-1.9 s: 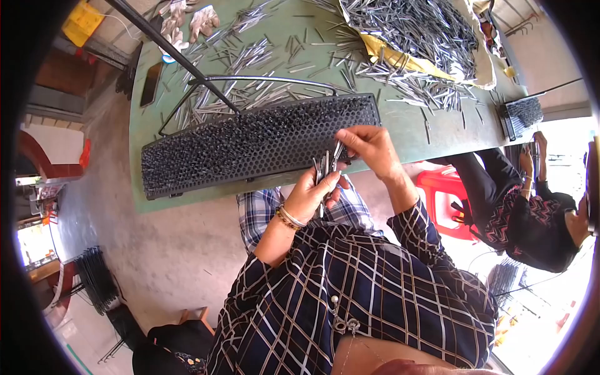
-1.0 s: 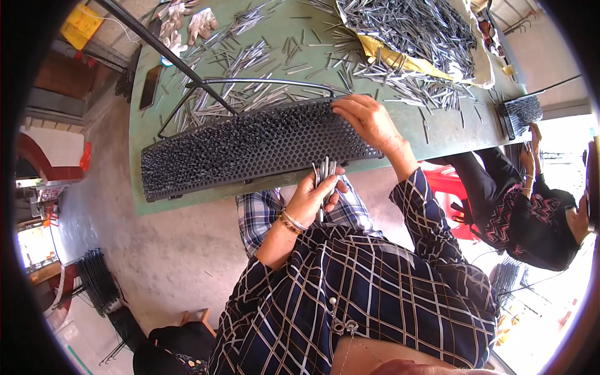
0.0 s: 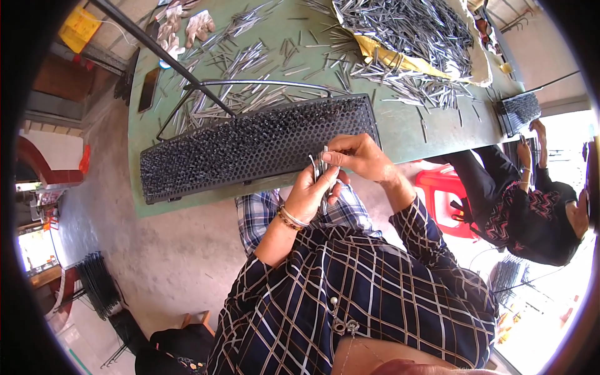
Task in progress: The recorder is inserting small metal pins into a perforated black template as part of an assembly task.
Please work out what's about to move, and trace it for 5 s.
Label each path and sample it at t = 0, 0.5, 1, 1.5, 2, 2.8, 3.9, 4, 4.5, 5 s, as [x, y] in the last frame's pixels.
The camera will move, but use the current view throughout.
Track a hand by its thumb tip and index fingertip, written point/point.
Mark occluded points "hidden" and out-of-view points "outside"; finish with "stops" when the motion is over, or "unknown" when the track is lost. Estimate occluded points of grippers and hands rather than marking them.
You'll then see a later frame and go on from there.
bunch of thin metal pins: [320, 172] [323, 169] [326, 171] [329, 174] [331, 172] [324, 168] [329, 175] stops
thin metal pin: hidden hidden hidden hidden [340, 162] [347, 139] hidden hidden hidden hidden
left hand: [334, 168]/[341, 167] [333, 166]/[343, 163] [336, 171]/[345, 169] [340, 175]/[349, 173] [344, 172]/[354, 169] [330, 161]/[341, 160] [339, 170]/[348, 171] stops
right hand: [327, 157]/[328, 160] [358, 108]/[357, 105] [350, 107]/[348, 101] [343, 116]/[340, 106] [341, 151]/[341, 158] [353, 121]/[349, 119] [370, 114]/[368, 110] [367, 106]/[366, 100] stops

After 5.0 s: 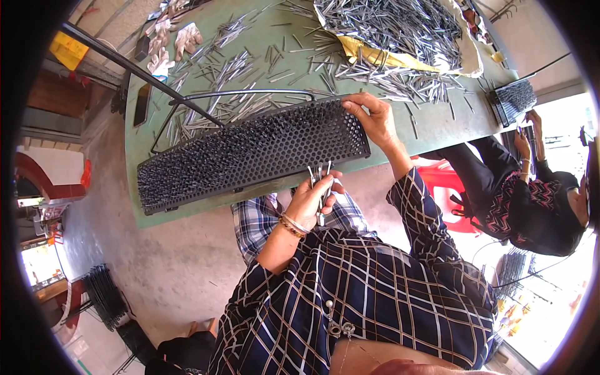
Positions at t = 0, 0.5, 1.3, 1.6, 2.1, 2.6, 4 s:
right hand: [347, 107]/[346, 101] [343, 115]/[340, 107] [332, 153]/[328, 152] [342, 110]/[341, 99] [329, 121]/[325, 109] [336, 126]/[335, 118] [337, 112]/[339, 106]

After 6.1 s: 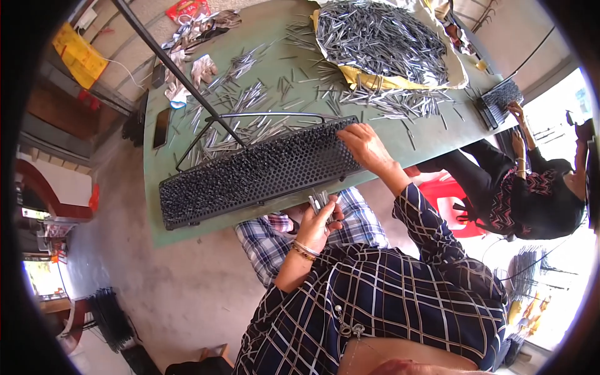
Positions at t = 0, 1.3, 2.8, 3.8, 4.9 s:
bunch of thin metal pins: [321, 204] [302, 197] [301, 192] [307, 196] [307, 199]
left hand: [331, 203]/[336, 200] [314, 195]/[319, 189] [311, 188]/[315, 185] [316, 194]/[322, 193] [316, 195]/[322, 193]
right hand: [346, 142]/[341, 135] [316, 184]/[316, 183] [310, 168]/[310, 169] [313, 140]/[311, 134] [315, 147]/[313, 142]

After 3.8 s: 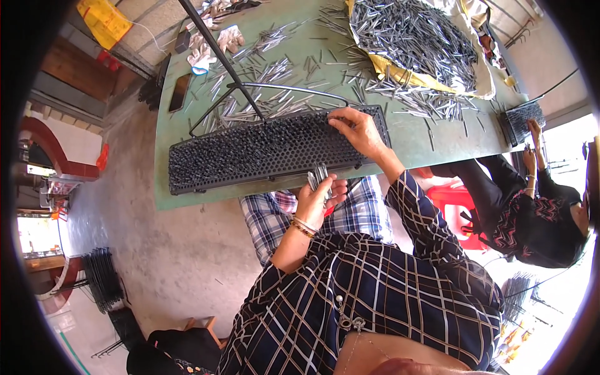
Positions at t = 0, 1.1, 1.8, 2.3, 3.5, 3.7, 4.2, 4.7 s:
right hand: [334, 123]/[333, 117] [335, 130]/[333, 125] [332, 131]/[331, 125] [329, 160]/[331, 156] [343, 122]/[344, 116] [341, 125]/[342, 118] [342, 127]/[342, 120] [339, 130]/[339, 124]

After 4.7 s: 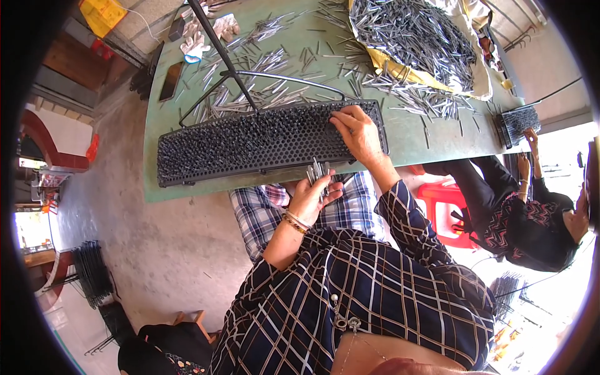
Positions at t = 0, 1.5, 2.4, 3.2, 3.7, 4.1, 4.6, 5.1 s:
bunch of thin metal pins: [318, 174] [302, 174] [307, 176] [307, 172] [303, 172] [305, 175] stops
left hand: [326, 175]/[331, 172] [316, 171]/[321, 168] [317, 175]/[323, 173] [316, 172]/[324, 167] [313, 170]/[320, 167] [315, 172]/[323, 169] stops
right hand: [334, 124]/[335, 118] [321, 141]/[321, 139] [306, 123]/[305, 116] [313, 142]/[316, 140] [317, 149]/[318, 148] [320, 116]/[320, 111] [318, 118]/[318, 114] [324, 116]/[323, 110]

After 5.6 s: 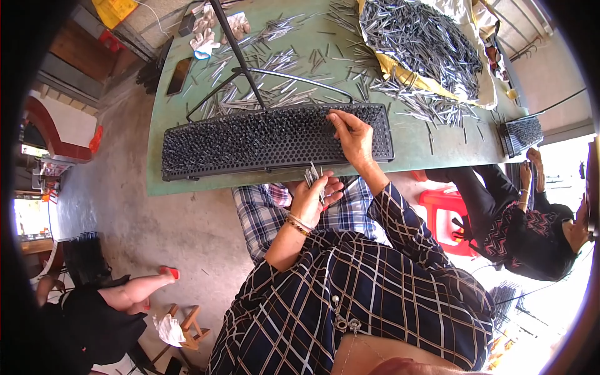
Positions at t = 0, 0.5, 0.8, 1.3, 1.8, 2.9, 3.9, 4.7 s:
bunch of thin metal pins: [314, 177] [313, 176] [315, 175] [312, 174] [319, 176] [316, 177] [325, 172] [321, 172]
left hand: [323, 177]/[331, 175] [322, 176]/[330, 174] [324, 175]/[333, 172] [321, 174]/[330, 168] [328, 175]/[338, 173] [326, 175]/[335, 173] [333, 172]/[343, 170] [334, 166]/[339, 165]
right hand: [333, 119]/[332, 112] [327, 128]/[324, 120] [329, 129]/[324, 119] [319, 159]/[322, 155] [331, 154]/[331, 157] [334, 128]/[332, 122] [330, 163]/[331, 163] [339, 158]/[338, 157]

